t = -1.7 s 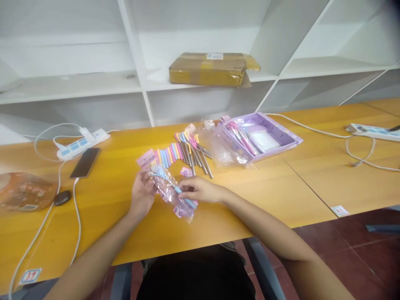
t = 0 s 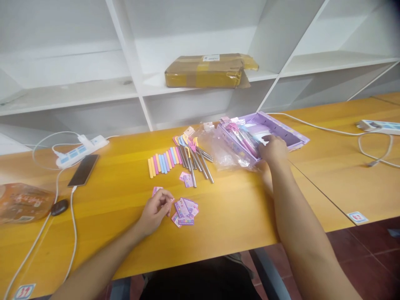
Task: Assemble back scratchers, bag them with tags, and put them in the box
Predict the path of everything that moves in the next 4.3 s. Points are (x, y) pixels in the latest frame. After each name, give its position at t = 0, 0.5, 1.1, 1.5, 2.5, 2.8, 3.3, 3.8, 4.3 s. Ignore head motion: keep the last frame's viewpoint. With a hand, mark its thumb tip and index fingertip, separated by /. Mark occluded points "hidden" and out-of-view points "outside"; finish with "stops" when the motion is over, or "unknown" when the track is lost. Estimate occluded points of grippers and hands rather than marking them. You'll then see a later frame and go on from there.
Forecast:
yellow handle sleeve: (150, 168) (150, 168) (150, 168) (150, 168) (142, 176) (146, 176) (168, 184) (170, 183) (172, 185)
telescopic metal scratcher with yellow claw: hidden hidden hidden hidden (206, 154) (220, 135) (218, 168) (223, 171) (223, 172)
left hand: (170, 201)/(172, 201) (172, 203)/(174, 204) (154, 186)/(155, 185) (152, 184)/(155, 172) (148, 185)/(149, 185) (143, 185)/(141, 179) (154, 188)/(162, 182) (156, 190)/(163, 183) (160, 190)/(167, 186)
right hand: (262, 144)/(262, 138) (262, 146)/(260, 148) (244, 143)/(240, 145) (232, 150)/(229, 151) (207, 162)/(211, 165) (214, 151)/(219, 154) (208, 160)/(203, 171) (212, 167)/(210, 175) (212, 168)/(210, 176)

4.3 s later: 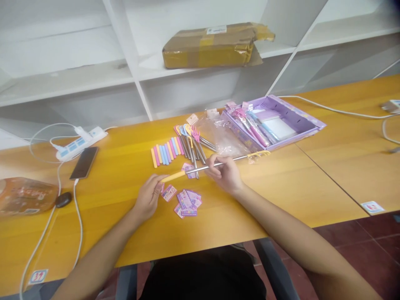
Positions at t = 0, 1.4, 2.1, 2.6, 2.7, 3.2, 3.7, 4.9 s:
yellow handle sleeve: (173, 177) (174, 183) (179, 187) (173, 180) (172, 181) (175, 184) (177, 189) (159, 248)
telescopic metal scratcher with yellow claw: (228, 162) (229, 165) (225, 173) (212, 162) (213, 161) (211, 168) (208, 179) (221, 201)
left hand: (161, 182)/(168, 177) (167, 187)/(174, 182) (174, 191)/(180, 188) (166, 182)/(171, 183) (166, 183)/(170, 184) (169, 186)/(174, 189) (172, 189)/(178, 192) (157, 230)/(166, 216)
right hand: (215, 158)/(214, 167) (211, 161)/(209, 173) (202, 170)/(200, 183) (226, 152)/(208, 157) (238, 144)/(217, 155) (223, 152)/(205, 165) (216, 167)/(195, 179) (229, 191)/(203, 208)

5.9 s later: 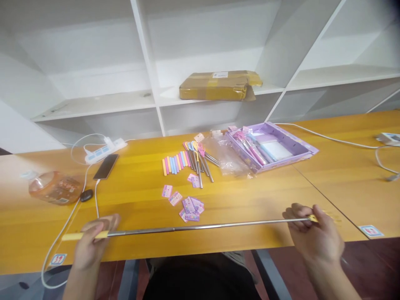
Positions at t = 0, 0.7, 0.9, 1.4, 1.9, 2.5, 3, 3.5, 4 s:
yellow handle sleeve: (84, 236) (119, 219) (135, 221) (173, 230) (178, 235) (97, 236) (107, 235) (114, 234) (136, 226)
telescopic metal scratcher with yellow claw: (222, 225) (227, 220) (222, 216) (210, 229) (213, 228) (224, 229) (228, 237) (229, 233) (226, 221)
left hand: (107, 219)/(97, 242) (128, 210)/(117, 225) (143, 214)/(132, 230) (181, 222)/(173, 238) (183, 225)/(178, 241) (111, 224)/(103, 244) (115, 222)/(109, 240) (123, 221)/(116, 238) (150, 216)/(143, 231)
right hand: (309, 203)/(306, 218) (296, 204)/(293, 217) (277, 203)/(267, 212) (215, 219)/(201, 233) (217, 215)/(215, 236) (304, 212)/(306, 232) unknown

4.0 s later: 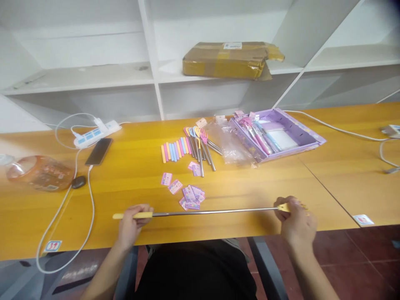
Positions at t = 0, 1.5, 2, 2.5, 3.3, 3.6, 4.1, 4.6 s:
yellow handle sleeve: (133, 216) (125, 203) (109, 207) (105, 215) (171, 231) (173, 227) (184, 183) (174, 185)
telescopic metal scratcher with yellow claw: (228, 211) (210, 208) (227, 206) (225, 212) (215, 222) (215, 214) (203, 163) (187, 169)
left hand: (147, 206)/(140, 221) (136, 197)/(131, 210) (123, 198)/(114, 212) (123, 206)/(117, 220) (183, 216)/(175, 233) (183, 213)/(181, 221) (191, 180)/(190, 190) (176, 181)/(176, 192)

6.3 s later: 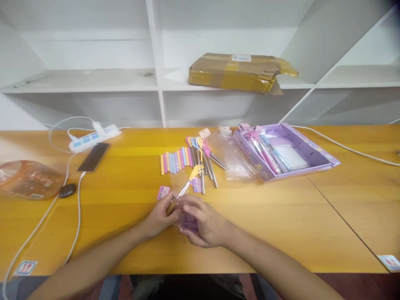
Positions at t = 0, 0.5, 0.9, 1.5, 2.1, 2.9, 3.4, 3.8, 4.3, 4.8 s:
yellow handle sleeve: (173, 205) (184, 204) (218, 192) (217, 197) (221, 206) (222, 195) (221, 197) (221, 198) (223, 198) (221, 201)
telescopic metal scratcher with yellow claw: (189, 182) (199, 186) (233, 163) (203, 182) (200, 204) (190, 194) (190, 195) (189, 196) stops
clear plastic bag: (183, 197) (189, 206) (174, 193) (170, 185) (165, 191) (158, 180) (159, 180) (159, 181) (159, 180) (160, 183)
left hand: (183, 210)/(184, 203) (189, 220)/(185, 222) (173, 196)/(175, 188) (164, 186)/(158, 189) (172, 192)/(170, 198) (170, 186)/(168, 191) (172, 187)/(170, 189) (175, 191)/(172, 190) (172, 188)/(169, 191) (179, 198)/(176, 194)
right hand: (185, 229)/(184, 208) (193, 192)/(192, 196) (228, 164)/(222, 172) (198, 193)/(196, 184) (193, 206)/(196, 197) (194, 197)/(195, 196) (193, 198)/(192, 197) (193, 199)/(191, 197) (195, 199)/(194, 199) (193, 201)/(191, 202)

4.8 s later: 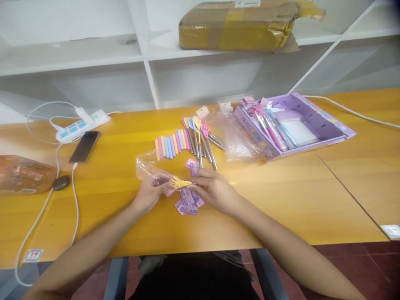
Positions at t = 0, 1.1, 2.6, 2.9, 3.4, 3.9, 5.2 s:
yellow handle sleeve: (219, 184) (177, 172) (164, 181) (164, 178) (169, 183) (171, 186) (177, 193)
telescopic metal scratcher with yellow claw: (186, 183) (141, 164) (138, 153) (147, 157) (148, 157) (149, 156) (149, 162)
clear plastic bag: (152, 170) (128, 159) (151, 168) (158, 172) (155, 165) (156, 166) (156, 171)
left hand: (173, 184)/(171, 179) (153, 165)/(153, 165) (173, 185)/(175, 188) (170, 178)/(174, 179) (180, 191)/(180, 189) (182, 203)/(185, 197) (186, 205)/(187, 202)
right hand: (189, 186)/(188, 187) (196, 179)/(193, 177) (184, 202)/(179, 195) (187, 197)/(182, 197) (184, 200)/(181, 200) (184, 199)/(183, 199) (183, 197)/(196, 203)

